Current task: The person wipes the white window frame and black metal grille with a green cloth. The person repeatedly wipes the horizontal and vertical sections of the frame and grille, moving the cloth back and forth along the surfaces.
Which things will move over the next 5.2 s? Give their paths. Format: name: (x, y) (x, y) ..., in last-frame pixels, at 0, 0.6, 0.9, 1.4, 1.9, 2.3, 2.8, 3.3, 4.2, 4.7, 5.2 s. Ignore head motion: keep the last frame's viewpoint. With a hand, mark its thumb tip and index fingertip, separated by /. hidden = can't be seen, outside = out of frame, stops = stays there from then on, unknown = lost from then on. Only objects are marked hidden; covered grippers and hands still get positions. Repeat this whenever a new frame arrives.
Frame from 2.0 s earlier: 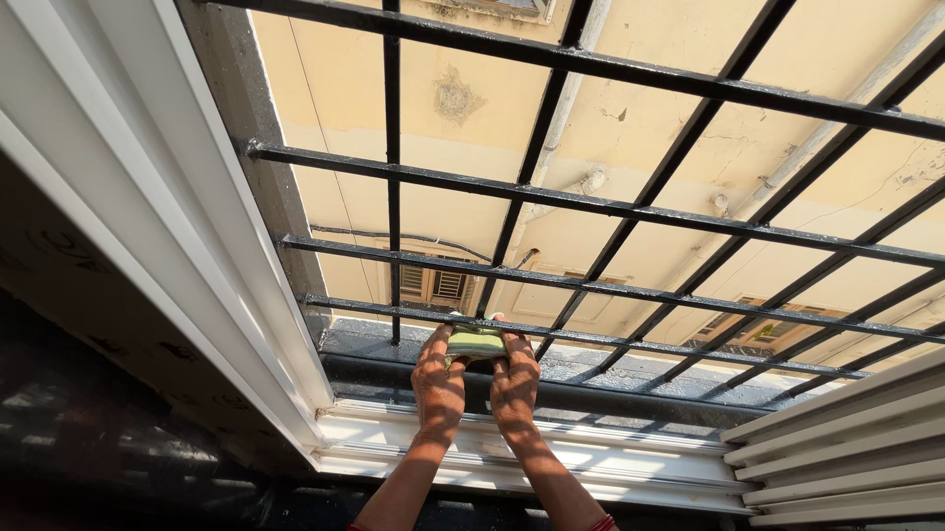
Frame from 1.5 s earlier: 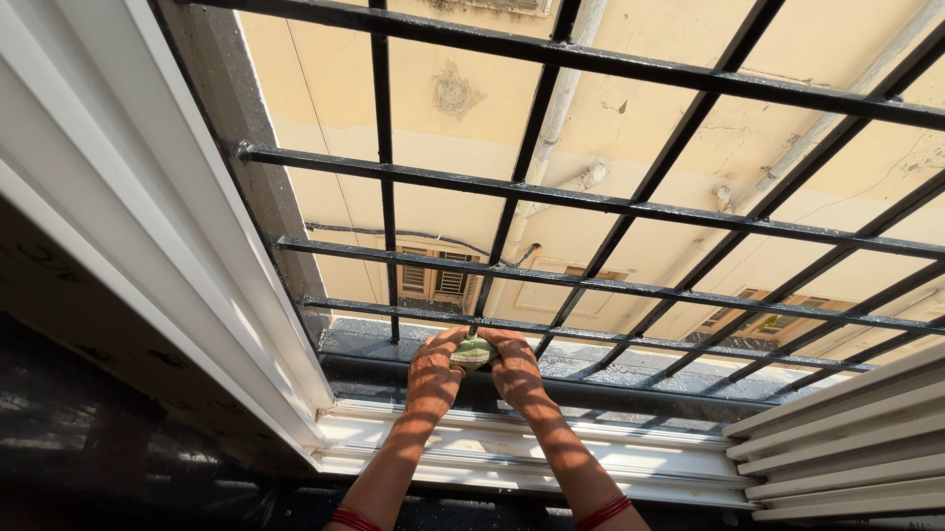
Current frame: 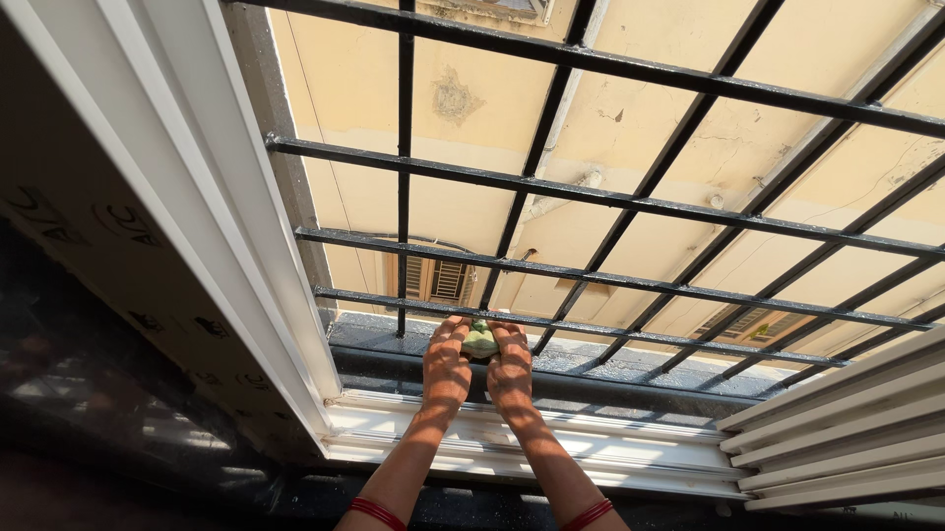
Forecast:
green cloth: (478, 342) (436, 359) (406, 335) (406, 354) (442, 369) (520, 381) (558, 350) (552, 351) (553, 366) (586, 377) (613, 381)
left hand: (456, 354)/(468, 322) (415, 382)/(412, 339) (391, 352)/(384, 315) (395, 363)/(392, 333) (432, 378)/(429, 354) (504, 378)/(507, 360) (534, 357)/(549, 331) (523, 359)/(539, 320) (536, 374)/(542, 340) (569, 385)/(579, 353) (610, 408)/(591, 330)
right hand: (502, 358)/(489, 326) (460, 366)/(456, 335) (427, 337)/(410, 308) (416, 360)/(403, 337) (458, 376)/(441, 354) (537, 390)/(519, 361) (572, 360)/(566, 337) (574, 372)/(567, 340) (572, 382)/(559, 354) (594, 376)/(582, 353) (649, 416)/(638, 365)

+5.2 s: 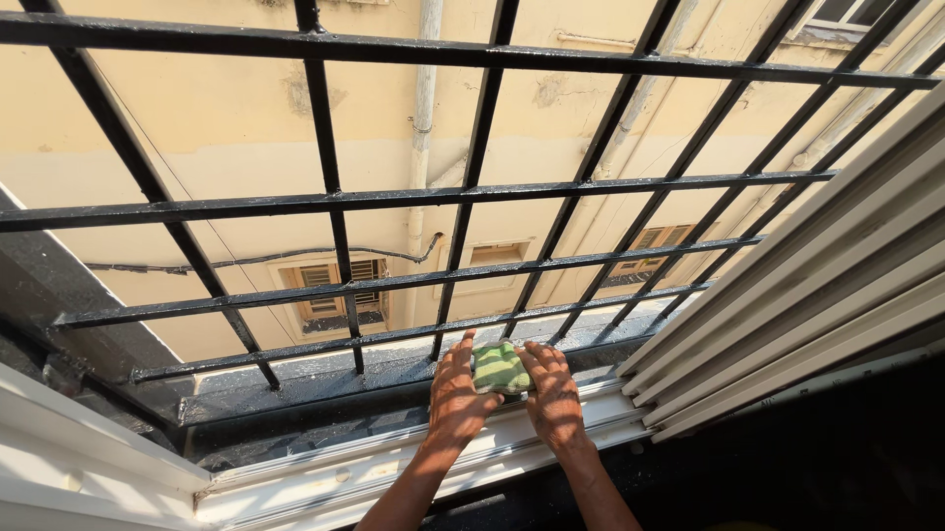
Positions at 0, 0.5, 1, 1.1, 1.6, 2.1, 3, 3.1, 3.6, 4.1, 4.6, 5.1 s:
green cloth: (499, 369) (510, 363) (507, 343) (508, 345) (496, 350) (502, 342) (534, 347) (534, 349) (562, 340) (550, 350) (536, 354) (559, 305)
left hand: (500, 398)/(468, 324) (486, 374)/(485, 338) (495, 337)/(495, 329) (503, 335)/(501, 329) (496, 368)/(492, 352) (495, 351)/(499, 332) (527, 389)/(525, 343) (523, 385)/(522, 342) (543, 357)/(547, 329) (547, 361)/(542, 349) (533, 382)/(530, 362) (541, 355)/(547, 303)
right hand: (539, 392)/(520, 346) (533, 389)/(536, 342) (505, 342)/(509, 325) (510, 339)/(508, 330) (502, 364)/(506, 360) (501, 345)/(504, 330) (542, 370)/(538, 348) (538, 368)/(536, 346) (569, 352)/(591, 326) (549, 381)/(550, 354) (532, 390)/(532, 359) (556, 324)/(564, 292)

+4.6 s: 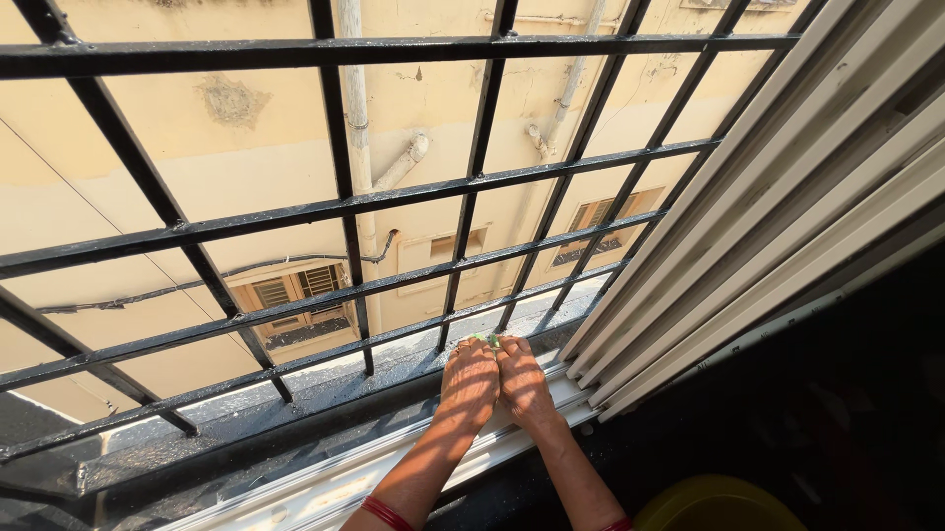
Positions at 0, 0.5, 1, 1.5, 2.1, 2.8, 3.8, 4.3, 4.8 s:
green cloth: (492, 344) (505, 294) (489, 298) (480, 296) (467, 300) (404, 315) (366, 349) (285, 323) (279, 358)
left hand: (492, 372)/(488, 352) (493, 345)/(492, 293) (485, 334)/(491, 302) (450, 332)/(440, 288) (453, 324)/(455, 286) (381, 347)/(357, 311) (359, 374)/(354, 337) (271, 322)/(257, 309) (280, 374)/(262, 346)
right hand: (490, 380)/(485, 350) (504, 313)/(508, 281) (496, 320)/(495, 296) (503, 309)/(514, 287) (475, 317)/(469, 291) (427, 306)/(437, 289) (378, 355)/(369, 332) (284, 331)/(270, 314) (294, 371)/(286, 346)

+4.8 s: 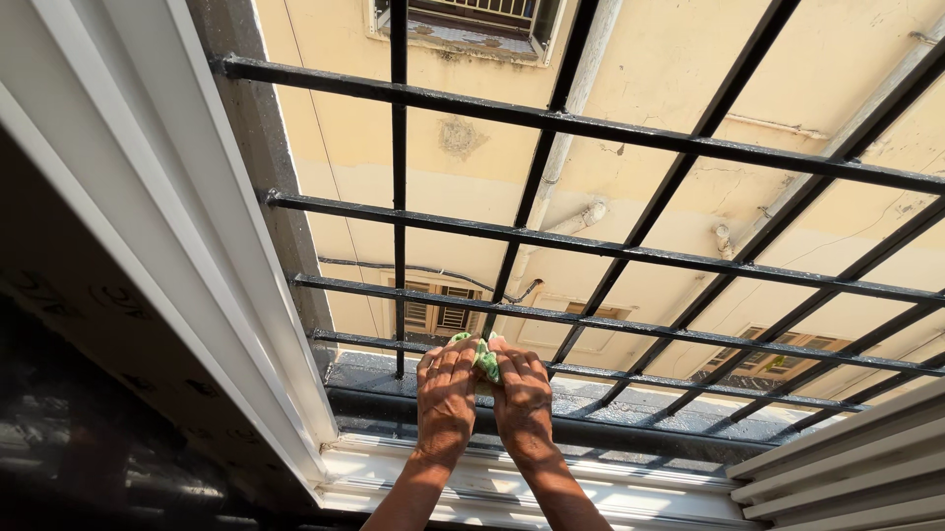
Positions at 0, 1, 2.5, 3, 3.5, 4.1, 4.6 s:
green cloth: (483, 358) (397, 338) (465, 377) (564, 385) (642, 396) (670, 383) (662, 374)
left hand: (478, 372)/(474, 343) (387, 355)/(372, 325) (458, 377)/(451, 351) (554, 387)/(555, 355) (627, 401)/(643, 368) (640, 365)/(645, 354) (640, 378)/(656, 338)
right hand: (489, 374)/(492, 350) (401, 355)/(397, 327) (484, 382)/(466, 358) (579, 390)/(567, 368) (657, 407)/(649, 381) (698, 379)/(707, 371) (661, 375)/(669, 350)

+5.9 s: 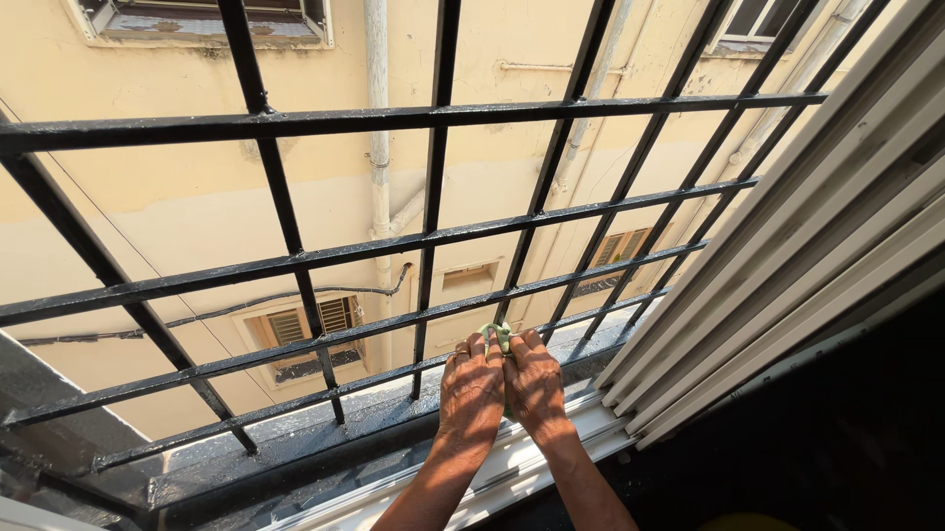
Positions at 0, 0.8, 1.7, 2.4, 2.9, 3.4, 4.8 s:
green cloth: (501, 339) (552, 352) (551, 330) (573, 327) (547, 344) (596, 286) (581, 264)
left hand: (494, 369)/(489, 336) (553, 402)/(553, 350) (547, 358)/(546, 320) (575, 400)/(566, 336) (537, 409)/(544, 356) (572, 344)/(606, 298) (582, 325)/(582, 271)
right hand: (505, 354)/(506, 346) (564, 367)/(565, 353) (554, 346)/(558, 340) (592, 340)/(591, 322) (546, 361)/(551, 345) (571, 305)/(608, 275) (583, 280)/(585, 268)

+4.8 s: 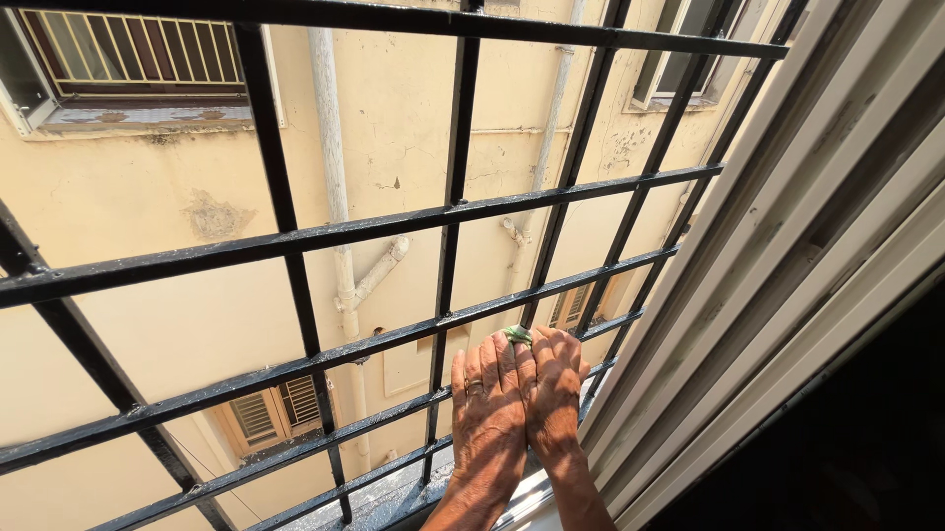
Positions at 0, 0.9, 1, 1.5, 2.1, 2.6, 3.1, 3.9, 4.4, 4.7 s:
green cloth: (518, 336) (513, 356) (500, 365) (441, 388) (430, 354) (433, 403) (344, 371) (355, 401) (355, 427) (261, 482)
left hand: (527, 403)/(517, 345) (540, 423)/(526, 375) (514, 440)/(513, 390) (401, 417)/(407, 373) (413, 397)/(410, 360) (414, 444)/(418, 412) (346, 403)/(315, 373) (355, 442)/(332, 401) (342, 460)/(338, 441) (263, 511)/(236, 495)
right hand: (522, 353)/(525, 339) (503, 382)/(526, 358) (490, 389)/(516, 361) (473, 347)/(466, 325) (426, 365)/(433, 368) (435, 419)/(431, 385) (368, 367)/(367, 335) (357, 429)/(367, 397) (361, 438)/(369, 412) (287, 486)/(258, 467)

